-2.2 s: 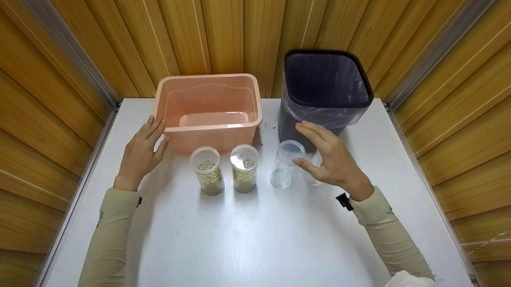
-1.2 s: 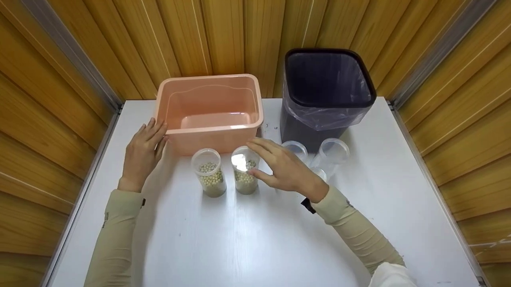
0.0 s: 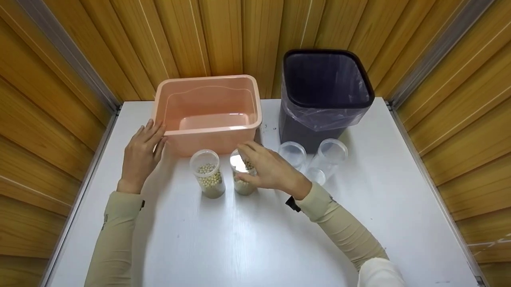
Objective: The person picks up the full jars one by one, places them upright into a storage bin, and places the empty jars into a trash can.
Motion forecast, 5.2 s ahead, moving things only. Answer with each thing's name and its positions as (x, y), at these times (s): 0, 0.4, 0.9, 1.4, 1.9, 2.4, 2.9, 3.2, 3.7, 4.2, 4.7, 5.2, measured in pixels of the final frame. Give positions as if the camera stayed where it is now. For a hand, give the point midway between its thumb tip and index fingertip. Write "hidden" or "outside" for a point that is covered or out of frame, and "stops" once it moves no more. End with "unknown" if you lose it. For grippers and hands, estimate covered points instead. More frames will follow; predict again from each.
clear jar of soybeans: (244, 171) (244, 171) (244, 172) (247, 169) (248, 163) (249, 154) (249, 145) (246, 141) (242, 134) (240, 126) (236, 115) (230, 95)
right hand: (239, 165) (239, 165) (239, 170) (241, 165) (242, 157) (243, 146) (245, 135) (241, 129) (237, 121) (233, 113) (229, 95) (222, 75)

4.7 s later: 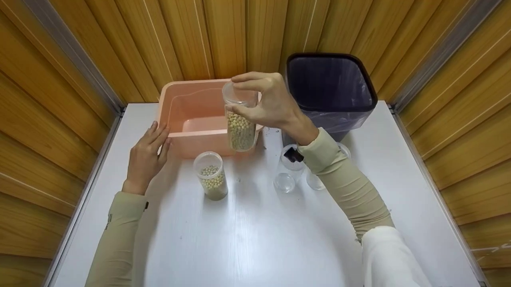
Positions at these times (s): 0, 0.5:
clear jar of soybeans: (240, 118) (234, 98)
right hand: (234, 98) (226, 78)

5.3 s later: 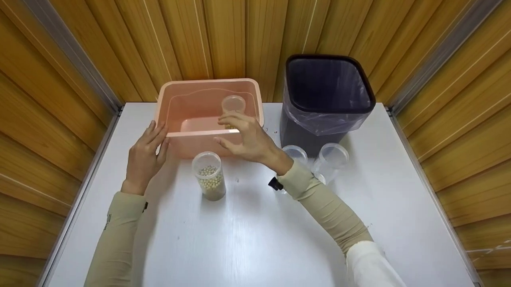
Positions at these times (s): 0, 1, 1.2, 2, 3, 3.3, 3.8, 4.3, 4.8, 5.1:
clear jar of soybeans: (209, 176) (209, 176) (209, 177) (211, 176) (203, 157) (203, 150) (202, 129) (198, 123) (194, 107) (192, 102)
right hand: (220, 134) (206, 175) (207, 175) (206, 173) (197, 149) (197, 137) (193, 113) (188, 100) (184, 87) (182, 80)

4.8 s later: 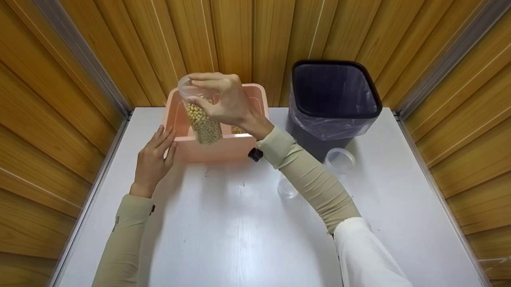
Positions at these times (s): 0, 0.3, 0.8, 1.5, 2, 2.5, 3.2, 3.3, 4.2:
clear jar of soybeans: (201, 112) (200, 107) (195, 101) (197, 111) (202, 115) (205, 117) (208, 119) (214, 120) (214, 120)
right hand: (192, 93) (190, 85) (185, 80) (188, 96) (194, 105) (196, 108) (200, 104) (198, 99) (205, 106)

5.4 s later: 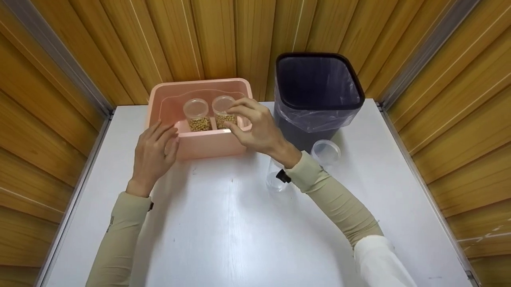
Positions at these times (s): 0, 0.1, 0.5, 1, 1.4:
left hand: (181, 136) (184, 136) (202, 132) (225, 134) (239, 139)
right hand: (230, 121) (235, 123) (259, 131) (292, 128) (316, 121)

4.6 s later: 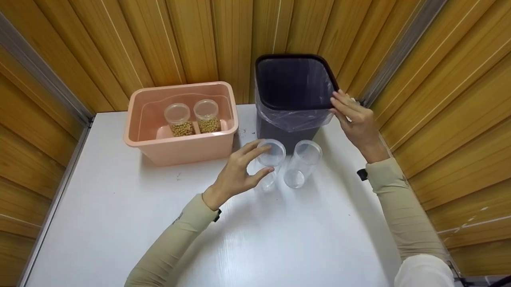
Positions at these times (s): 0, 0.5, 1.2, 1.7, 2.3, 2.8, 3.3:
empty clear plastic jar: (267, 163) (268, 159) (269, 155) (271, 151) (275, 138) (277, 128) (281, 113)
left hand: (276, 160) (278, 157) (280, 154) (282, 150) (285, 134) (287, 124) (290, 102)

